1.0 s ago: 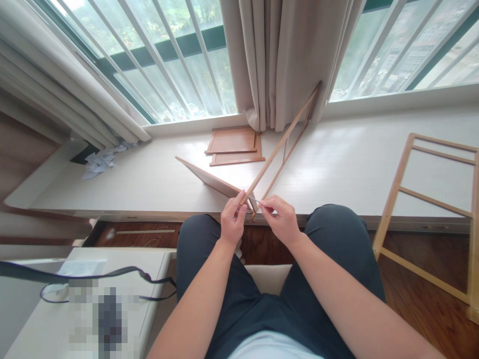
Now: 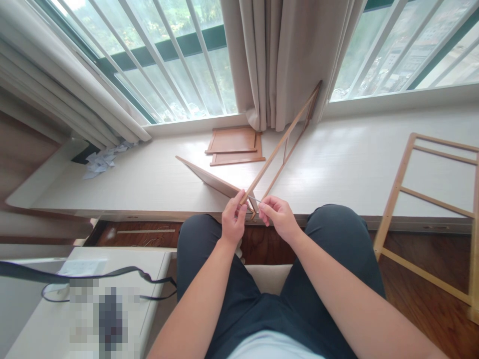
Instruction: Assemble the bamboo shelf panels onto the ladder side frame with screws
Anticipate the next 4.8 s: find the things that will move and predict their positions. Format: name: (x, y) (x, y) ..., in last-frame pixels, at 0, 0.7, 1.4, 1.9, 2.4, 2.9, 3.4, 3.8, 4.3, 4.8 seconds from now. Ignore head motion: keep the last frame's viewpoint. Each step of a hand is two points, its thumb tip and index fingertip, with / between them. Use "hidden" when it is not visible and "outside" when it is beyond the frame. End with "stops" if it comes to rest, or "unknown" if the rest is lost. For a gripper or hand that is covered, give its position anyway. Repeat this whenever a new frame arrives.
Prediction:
right hand: (258, 204)/(262, 212) (260, 201)/(263, 214) (261, 201)/(260, 212) (263, 208)/(261, 205) (261, 207)/(260, 203) (260, 205)/(259, 205) (260, 206)/(259, 206) (263, 205)/(255, 204) (261, 205)/(260, 203) (262, 203)/(260, 208)

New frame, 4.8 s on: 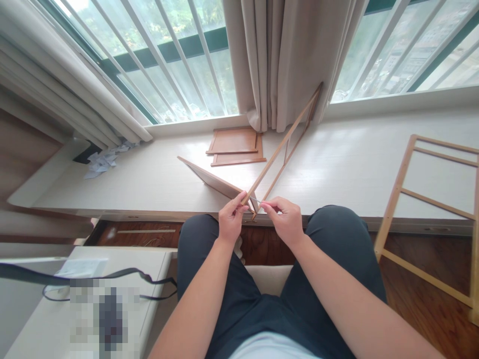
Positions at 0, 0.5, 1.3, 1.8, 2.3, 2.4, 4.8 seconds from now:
small metal hex key: (258, 203) (257, 203) (259, 203) (258, 203) (264, 205) (274, 207) (277, 228)
bamboo ladder side frame: (287, 150) (286, 149) (287, 150) (287, 149) (288, 148) (288, 147) (233, 214)
bamboo shelf panel: (214, 182) (214, 182) (214, 183) (214, 183) (214, 182) (215, 182) (229, 198)
left hand: (248, 205)/(245, 193) (247, 205)/(244, 193) (247, 205)/(244, 193) (248, 205)/(245, 194) (247, 206)/(245, 194) (246, 206)/(242, 194) outside
right hand: (263, 204)/(261, 208) (263, 206)/(256, 205) (263, 206)/(259, 202) (263, 205)/(259, 205) (272, 202)/(268, 203) (275, 198)/(272, 201) (278, 216)/(278, 218)

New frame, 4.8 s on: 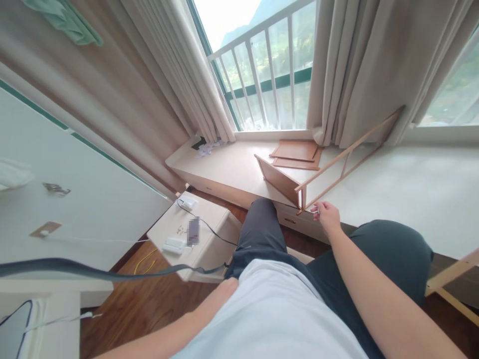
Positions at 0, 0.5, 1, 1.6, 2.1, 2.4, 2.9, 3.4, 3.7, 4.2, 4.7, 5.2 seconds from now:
small metal hex key: (311, 211) (306, 210) (292, 215) (287, 230) (287, 232) (289, 232) (289, 232) (288, 229) (281, 221) (294, 222) hidden hidden
small screw: hidden hidden hidden hidden hidden hidden (187, 231) (178, 233) (212, 229) (291, 220) (297, 210) (297, 207)
left hand: (245, 307)/(239, 314) (235, 286)/(225, 302) (221, 284)/(211, 306) (178, 233)/(180, 236) (183, 229)/(182, 232) (182, 231)/(182, 234) (184, 230)/(185, 233) (181, 234)/(180, 236) (205, 262)/(202, 266) (293, 220)/(291, 222) (300, 209)/(299, 213) (296, 206)/(296, 208)
right hand: (315, 201)/(315, 205) (308, 205)/(309, 209) (291, 215)/(295, 222) (285, 226)/(292, 233) (284, 227)/(293, 234) (286, 228)/(294, 236) (287, 227)/(294, 235) (286, 222)/(293, 231) (284, 212)/(287, 222) (297, 216)/(297, 222) (300, 211)/(297, 210) (305, 209)/(304, 211)

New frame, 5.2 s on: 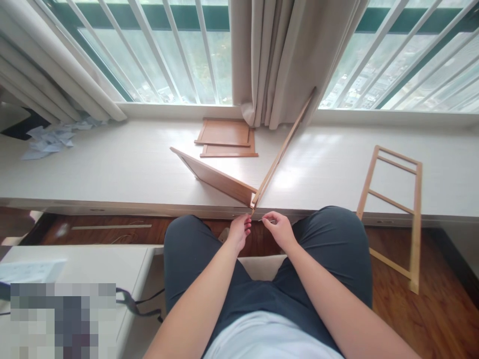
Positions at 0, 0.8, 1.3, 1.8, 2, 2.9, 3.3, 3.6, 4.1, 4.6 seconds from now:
right hand: (263, 219)/(262, 220) (260, 215)/(262, 214) (258, 212)/(260, 213) stops

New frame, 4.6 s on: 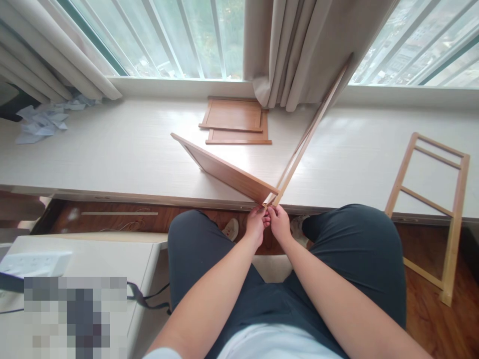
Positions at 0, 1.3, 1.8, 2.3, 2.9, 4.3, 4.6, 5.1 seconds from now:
left hand: (268, 208)/(265, 207) (262, 211)/(270, 216) (280, 214)/(278, 219) unknown
right hand: (269, 208)/(267, 211) (280, 214)/(276, 210) (280, 209)/(282, 206) (277, 215)/(279, 214) (278, 216)/(277, 217) (280, 213)/(278, 213) stops

